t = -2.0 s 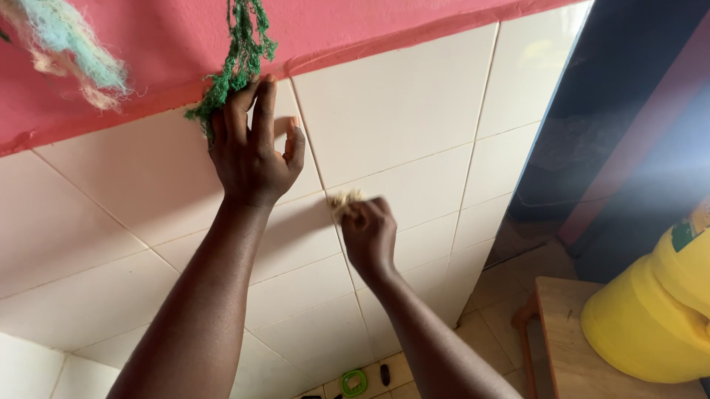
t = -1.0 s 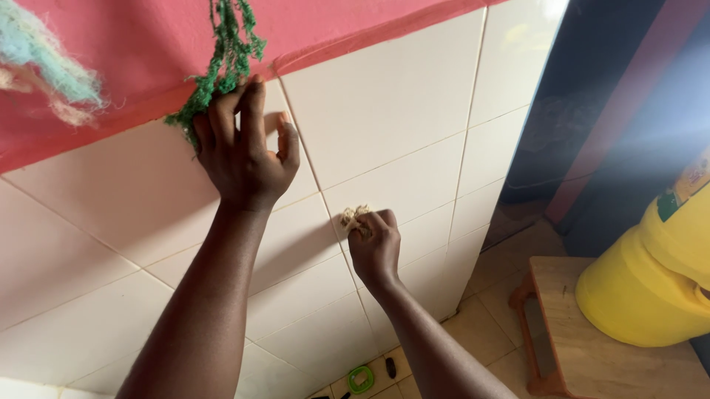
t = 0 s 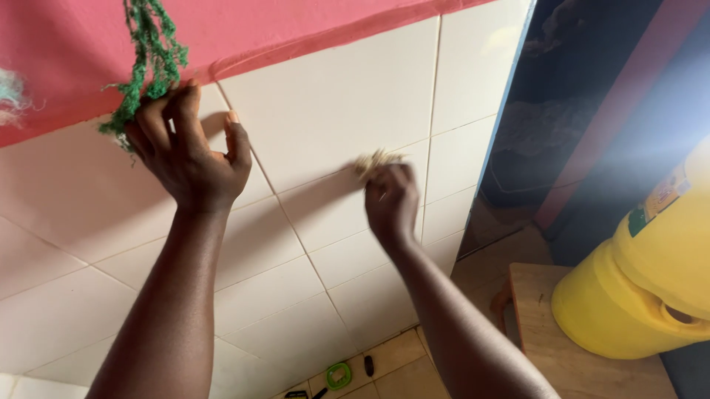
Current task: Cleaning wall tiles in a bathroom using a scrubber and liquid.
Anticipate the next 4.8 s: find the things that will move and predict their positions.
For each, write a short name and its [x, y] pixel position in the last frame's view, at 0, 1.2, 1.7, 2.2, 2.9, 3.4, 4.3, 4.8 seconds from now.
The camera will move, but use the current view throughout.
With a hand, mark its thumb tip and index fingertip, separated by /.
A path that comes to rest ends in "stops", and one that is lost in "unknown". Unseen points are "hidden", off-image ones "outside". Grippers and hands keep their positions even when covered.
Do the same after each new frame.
beige fibrous scrubber: [377, 164] [383, 155] [286, 192] [411, 154] [431, 157] [421, 193] [382, 218] [335, 189]
right hand: [377, 175]/[373, 174] [381, 163]/[381, 163] [293, 203]/[286, 194] [407, 161]/[411, 161] [433, 165]/[436, 160] [420, 203]/[426, 199] [383, 225]/[388, 218] [334, 201]/[338, 196]

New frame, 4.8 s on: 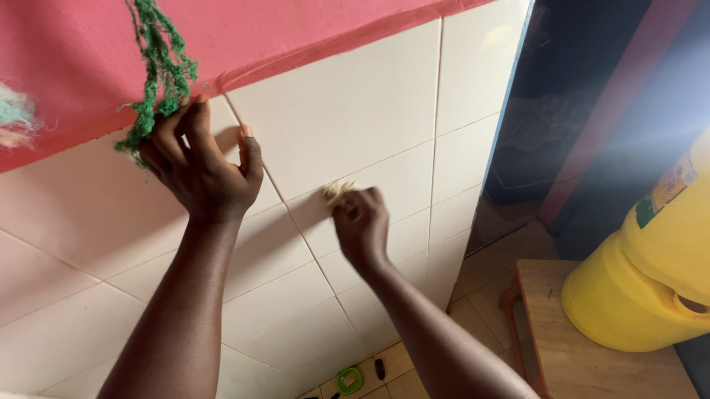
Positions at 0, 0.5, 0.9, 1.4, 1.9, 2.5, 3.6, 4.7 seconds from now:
beige fibrous scrubber: [339, 194] [296, 195] [303, 220] [313, 246] [319, 238] [324, 230] [308, 217] [389, 163]
left hand: [239, 131]/[202, 105] [244, 133]/[201, 90] [243, 134]/[200, 89] [241, 133]/[200, 90] [242, 133]/[201, 90] [241, 135]/[199, 96] [252, 139]/[203, 92] [265, 142]/[198, 95]
right hand: [339, 206]/[343, 200] [297, 208]/[290, 200] [303, 229]/[295, 220] [315, 251]/[309, 247] [322, 242]/[317, 236] [330, 232]/[326, 233] [312, 224]/[310, 217] [393, 169]/[394, 159]

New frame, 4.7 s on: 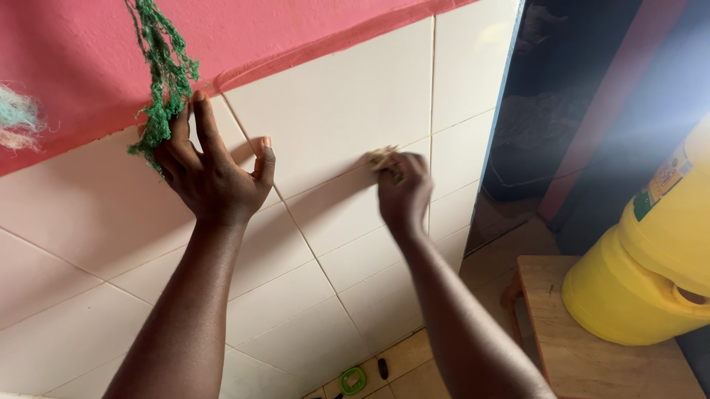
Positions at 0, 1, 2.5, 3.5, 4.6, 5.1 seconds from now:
beige fibrous scrubber: [385, 161] [429, 149] [387, 177] [429, 174] [412, 180] [378, 203]
right hand: [388, 166]/[390, 157] [431, 150]/[436, 142] [388, 183]/[395, 177] [427, 178]/[433, 171] [412, 187]/[419, 178] [373, 210]/[382, 204]

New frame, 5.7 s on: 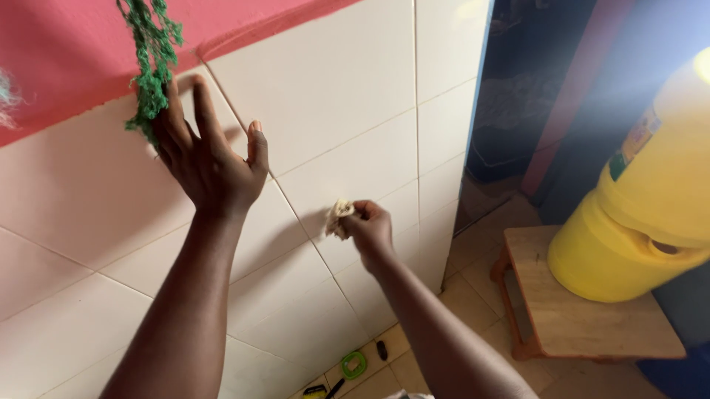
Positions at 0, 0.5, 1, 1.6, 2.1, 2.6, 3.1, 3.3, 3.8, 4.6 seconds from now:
beige fibrous scrubber: [339, 218] [359, 215] [356, 215] [363, 214] [364, 215] [363, 216] [359, 223] [362, 214] [419, 159] [366, 179]
left hand: [250, 127]/[195, 87] [354, 202]/[344, 193] [349, 194]/[343, 202] [349, 189]/[347, 200] [351, 188]/[350, 191] [352, 190]/[357, 196] [355, 199]/[354, 202] [335, 187]/[330, 186] [306, 194]/[271, 138] [301, 193]/[278, 146]
right hand: [345, 222]/[347, 211] [368, 209]/[365, 200] [374, 213]/[364, 196] [370, 213]/[370, 207] [387, 210]/[372, 209] [376, 214]/[369, 197] [368, 218]/[365, 213] [370, 211]/[366, 207] [420, 161]/[427, 157] [367, 180]/[372, 177]

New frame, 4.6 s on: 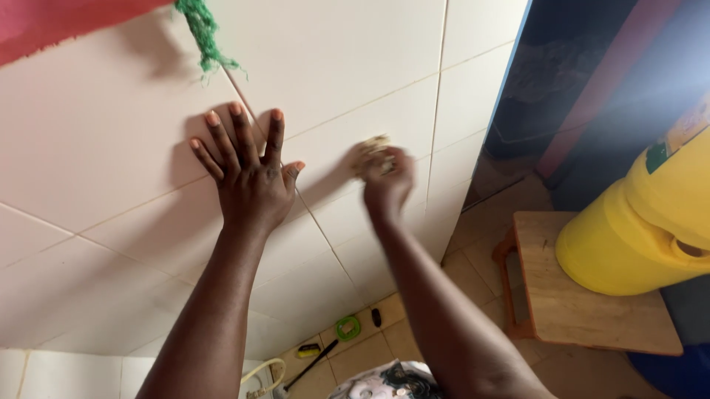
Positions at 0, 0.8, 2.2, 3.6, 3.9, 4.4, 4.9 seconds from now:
beige fibrous scrubber: [373, 156] [317, 193] [436, 123] [449, 47] [423, 90] [393, 101] [427, 88]
left hand: [302, 165]/[279, 111] [296, 163]/[278, 110] [385, 77]/[361, 12] [384, 16]/outside [383, 16]/outside [373, 15]/outside [385, 14]/outside
right hand: [374, 157]/[379, 154] [309, 212]/[299, 204] [433, 127]/[434, 118] [448, 52]/[449, 33] [421, 97]/[414, 91] [393, 119]/[380, 115] [436, 106]/[420, 94]

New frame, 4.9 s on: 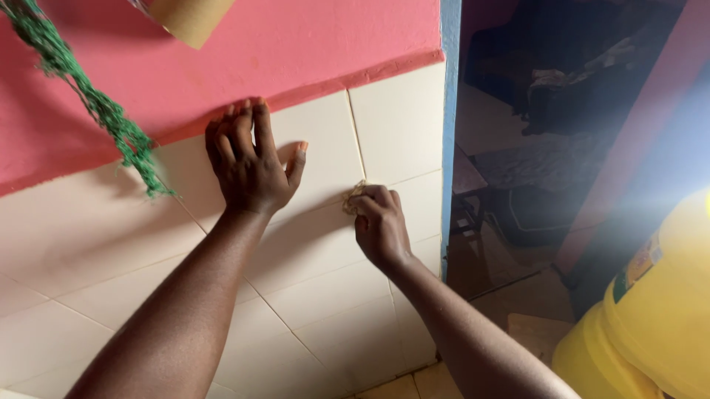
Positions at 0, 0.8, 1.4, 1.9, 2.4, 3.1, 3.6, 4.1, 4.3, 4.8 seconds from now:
beige fibrous scrubber: [357, 197] [379, 160] [415, 158] [396, 186] [378, 187] [356, 215] [426, 184] [382, 191] [385, 179] [361, 178]
right hand: [365, 215]/[349, 203] [381, 170]/[374, 160] [416, 167]/[412, 155] [393, 187]/[392, 184] [384, 199]/[371, 193] [359, 222]/[357, 213] [426, 188]/[427, 186] [383, 193]/[379, 192] [388, 182]/[384, 176] [360, 182]/[354, 179]

